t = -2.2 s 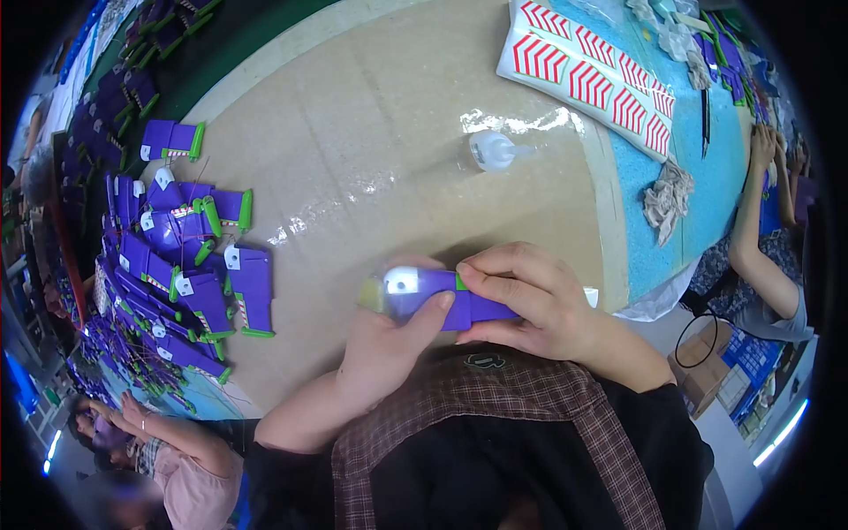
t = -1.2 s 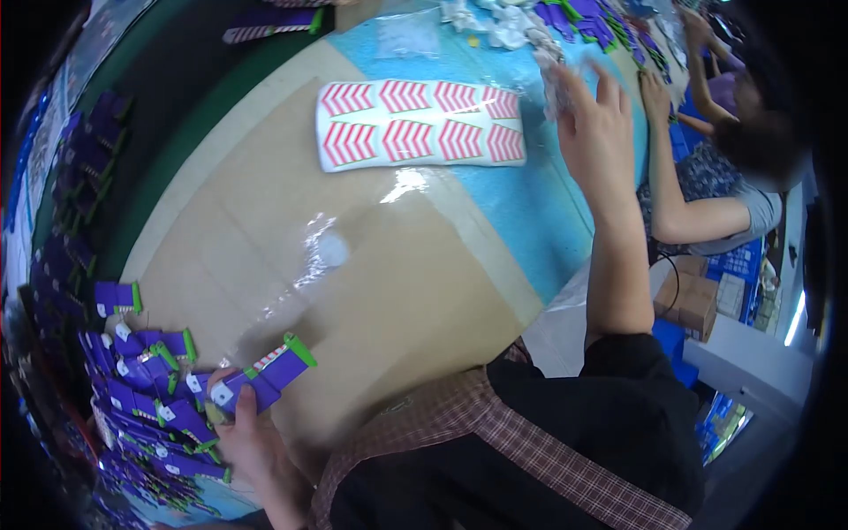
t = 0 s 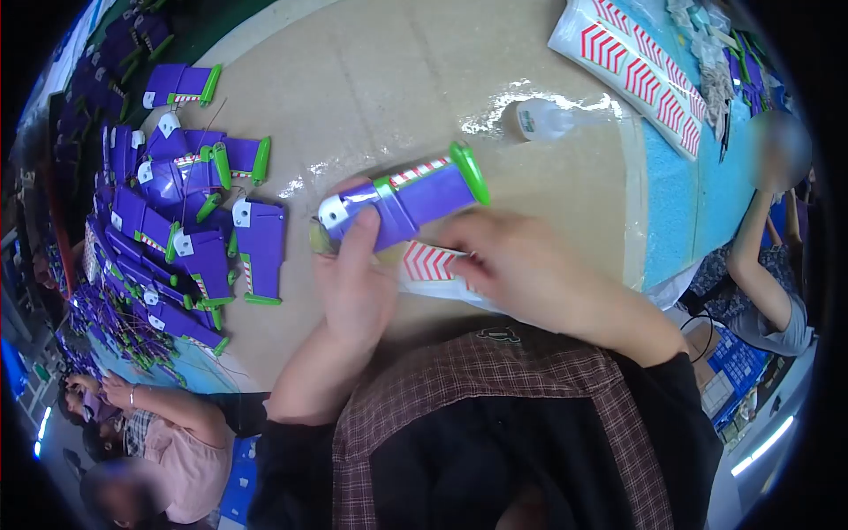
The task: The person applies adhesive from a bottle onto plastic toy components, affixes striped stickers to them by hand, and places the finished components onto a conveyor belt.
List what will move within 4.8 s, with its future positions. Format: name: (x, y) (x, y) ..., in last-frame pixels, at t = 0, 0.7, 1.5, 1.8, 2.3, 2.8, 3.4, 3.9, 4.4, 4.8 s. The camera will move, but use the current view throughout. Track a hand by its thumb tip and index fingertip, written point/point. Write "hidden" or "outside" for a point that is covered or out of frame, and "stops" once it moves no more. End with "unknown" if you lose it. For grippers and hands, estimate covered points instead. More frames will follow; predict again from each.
purple toy wing: (401, 203) (504, 326) (484, 316) (441, 254) outside hidden hidden hidden hidden hidden
purple toy wing: hidden hidden hidden hidden hidden outside (408, 243) (440, 218) (448, 226) (446, 224)
glue bottle: (543, 121) (543, 121) (543, 121) (543, 121) (543, 121) (543, 121) (543, 121) (636, 272) (624, 289) (628, 274)
strip of red-striped stickers: (444, 272) (467, 267) stops
left hand: (363, 218)/(359, 181) (508, 328)/(509, 271) (457, 275)/(456, 244) (450, 258)/(434, 201) outside outside (400, 239)/(380, 213) (404, 223)/(391, 195) (409, 234)/(401, 205) (409, 249)/(426, 238)
right hand: (465, 261)/(460, 246) (564, 253)/(567, 244) (558, 317)/(538, 255) (498, 293)/(516, 269) (472, 219)/(472, 207) (470, 240)/(466, 220) (553, 202)/(573, 172) (600, 319)/(631, 234) (584, 342)/(622, 263) (591, 336)/(625, 253)

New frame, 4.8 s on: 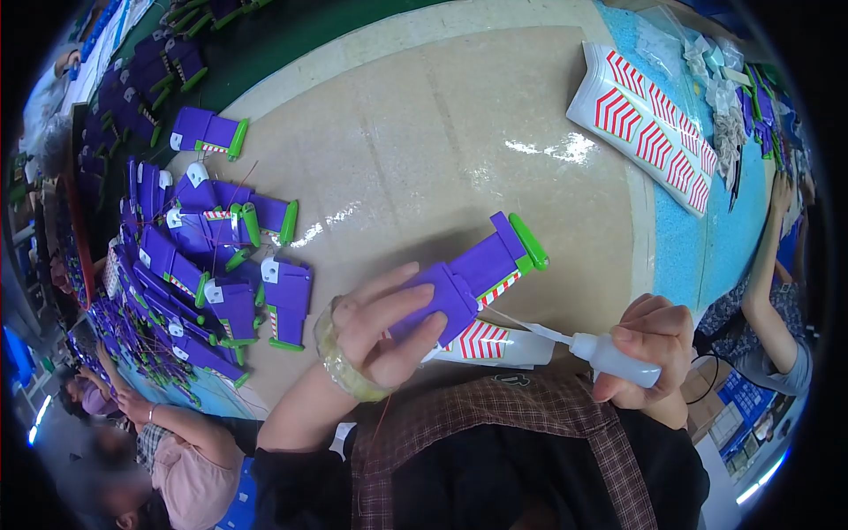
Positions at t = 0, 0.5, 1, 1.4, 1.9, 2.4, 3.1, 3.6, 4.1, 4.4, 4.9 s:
purple toy wing: (461, 285) (453, 284) (472, 325) (419, 285) (505, 389) (504, 385) (453, 228) outside hidden hidden hidden
purple toy wing: hidden hidden hidden hidden hidden hidden hidden hidden (450, 339) (395, 340) (427, 295)
glue bottle: (615, 359) (493, 190) (493, 190) (493, 190) (493, 190) (493, 190) (493, 190) (493, 190) (493, 190) (493, 190) (587, 265)
strip of red-striped stickers: (480, 343) (480, 343) (480, 343) (452, 344) (468, 353) stops
left hand: (426, 320)/(442, 318) (425, 281)/(432, 271) (473, 323)/(463, 290) (400, 300)/(382, 278) (507, 395)/(508, 350) (491, 366)/(491, 335) (501, 292)/(473, 216) outside (467, 357)/(431, 298) (361, 337)/(336, 320) (394, 313)/(391, 283)
right hand: (580, 405)/(617, 337) (568, 233)/(598, 190) (497, 360)/(497, 302) (499, 349)/(494, 331) (535, 348)/(537, 337) (570, 335)/(584, 263) (555, 268)/(545, 238) (528, 292)/(523, 271) (501, 360)/(471, 308) (468, 351)/(471, 328) (573, 274)/(580, 219)

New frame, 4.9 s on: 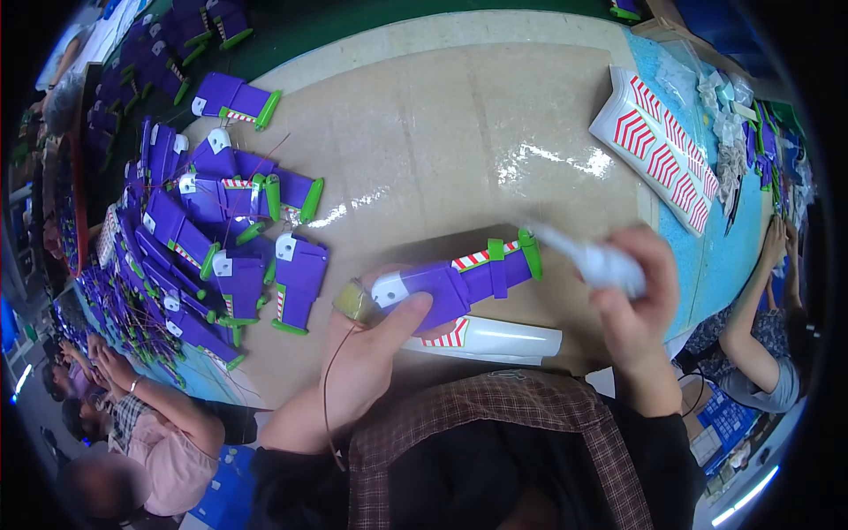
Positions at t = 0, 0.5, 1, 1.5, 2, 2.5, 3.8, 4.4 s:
purple toy wing: (453, 282) (495, 297) (485, 282) (485, 293) (494, 318) (425, 287) (508, 374) (507, 362)
glue bottle: (604, 265) (630, 355) (627, 352) (528, 176) stops
strip of red-striped stickers: (477, 338) (477, 338) (477, 338) (477, 338) (477, 338) (451, 340) (491, 346) (491, 346)
left hand: (421, 298)/(418, 269) (457, 309)/(455, 275) (448, 319)/(459, 324) (457, 285)/(458, 273) (487, 312)/(482, 290) (402, 297)/(383, 269) (512, 388)/(512, 345) (514, 360)/(511, 332)
right hand: (596, 269)/(604, 221) (603, 396)/(637, 336) (598, 399)/(628, 336) (584, 240)/(621, 212) (512, 352)/(521, 306) (487, 346)/(479, 325) (556, 345)/(565, 337) (532, 349)/(543, 306)

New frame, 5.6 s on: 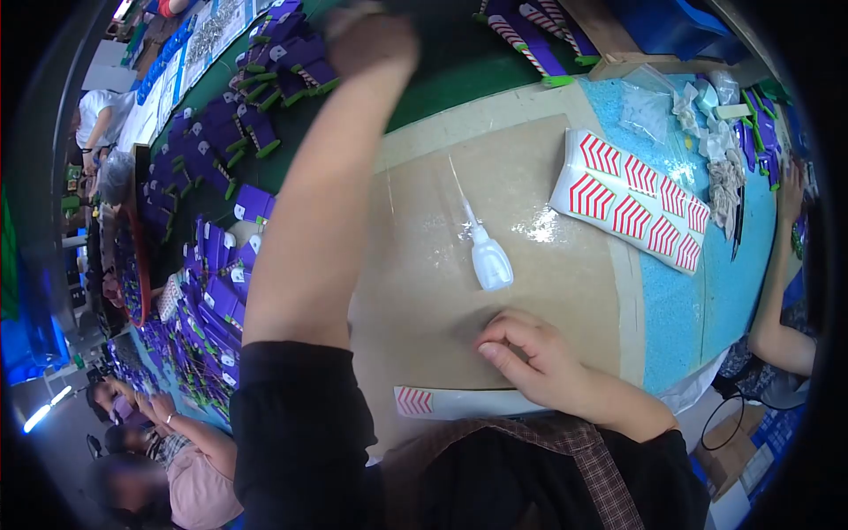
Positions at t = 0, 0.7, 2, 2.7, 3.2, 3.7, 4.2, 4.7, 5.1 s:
purple toy wing: hidden (444, 369) (453, 346) (455, 351) (471, 381) (340, 323) (440, 344) (476, 434) (471, 431)
glue bottle: (490, 261) (490, 261) (564, 396) (568, 314) (518, 266) stops
left hand: (389, 22)/(379, 22) (413, 367)/(396, 328) (409, 355)/(414, 330) (424, 364)/(420, 352) (444, 373)/(449, 364) (323, 349)/(312, 329) (409, 349)/(412, 332) (461, 438)/(468, 403) (459, 432)/(466, 398)
right hand: (485, 353)/(487, 345) (458, 385)/(450, 346) (534, 433)/(559, 377) (540, 335)/(566, 299) (478, 406)/(468, 356) (421, 406)/(417, 382) (483, 399)/(466, 393) (482, 399)/(476, 396) (484, 405)/(485, 397)

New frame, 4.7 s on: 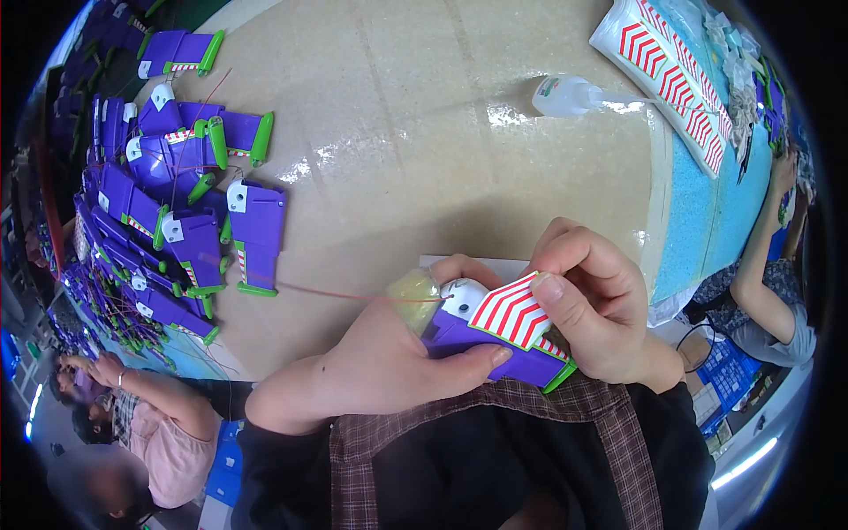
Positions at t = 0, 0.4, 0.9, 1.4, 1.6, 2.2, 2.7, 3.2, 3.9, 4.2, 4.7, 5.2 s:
purple toy wing: (497, 344) (488, 340) (491, 340) (463, 291) (444, 238) outside outside outside hidden hidden hidden hidden
purple toy wing: hidden hidden hidden hidden hidden hidden hidden (431, 248) (424, 204) (456, 221) (454, 195) (463, 224)
glue bottle: (567, 97) (567, 97) (567, 97) (567, 97) (567, 97) (567, 97) (567, 97) (567, 97) (627, 194) (660, 330) (660, 321) (629, 174)
left hand: (501, 358)/(504, 297) (494, 347)/(499, 290) (499, 351)/(501, 294) (438, 263)/(456, 231) (442, 252)/(432, 183) unknown
right hand: (539, 290)/(531, 284) (540, 299)/(546, 286) (527, 289)/(527, 282) (547, 382)/(528, 278) (493, 305)/(493, 261) (503, 207)/(500, 198) (504, 225)/(501, 213) (482, 283)/(490, 237) (628, 210)/(624, 148) (615, 388)/(667, 305) (618, 383)/(665, 296) (603, 196)/(643, 141)

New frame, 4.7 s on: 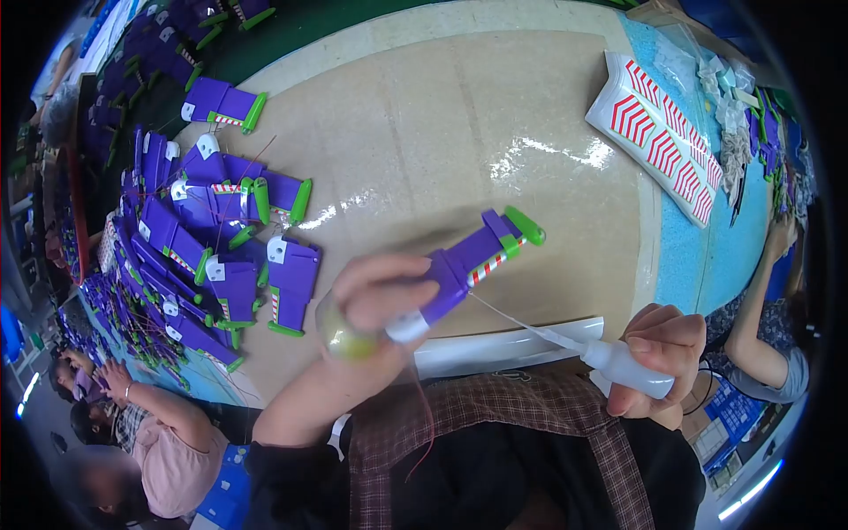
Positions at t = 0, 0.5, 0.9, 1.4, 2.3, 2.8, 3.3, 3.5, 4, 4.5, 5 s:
purple toy wing: (461, 268) (463, 293) (478, 317) (479, 323) (462, 315) (454, 274) (507, 387) (506, 383) (503, 375) (467, 307) (548, 2)
glue bottle: (627, 367) (610, 243) (570, 186) stops
strip of red-striped stickers: hidden hidden hidden hidden (481, 344) (424, 321) stops
left hand: (432, 306)/(427, 289) (438, 301)/(443, 288) (462, 302)/(467, 292) (473, 316)/(470, 294) (424, 310)/(411, 266) (437, 280)/(423, 247) (512, 396)/(518, 344) (513, 388)/(516, 338) (492, 342)/(493, 314) (478, 317)/(462, 266) outside
right hand: (588, 417)/(627, 348) (583, 266)/(620, 217) (527, 352)/(531, 292) (501, 353)/(516, 303) (509, 332)/(508, 301) (554, 345)/(554, 338) (545, 343)/(548, 331) (540, 336)/(544, 326) (573, 333)/(578, 261) (511, 348)/(518, 336) (522, 279)/(522, 273)

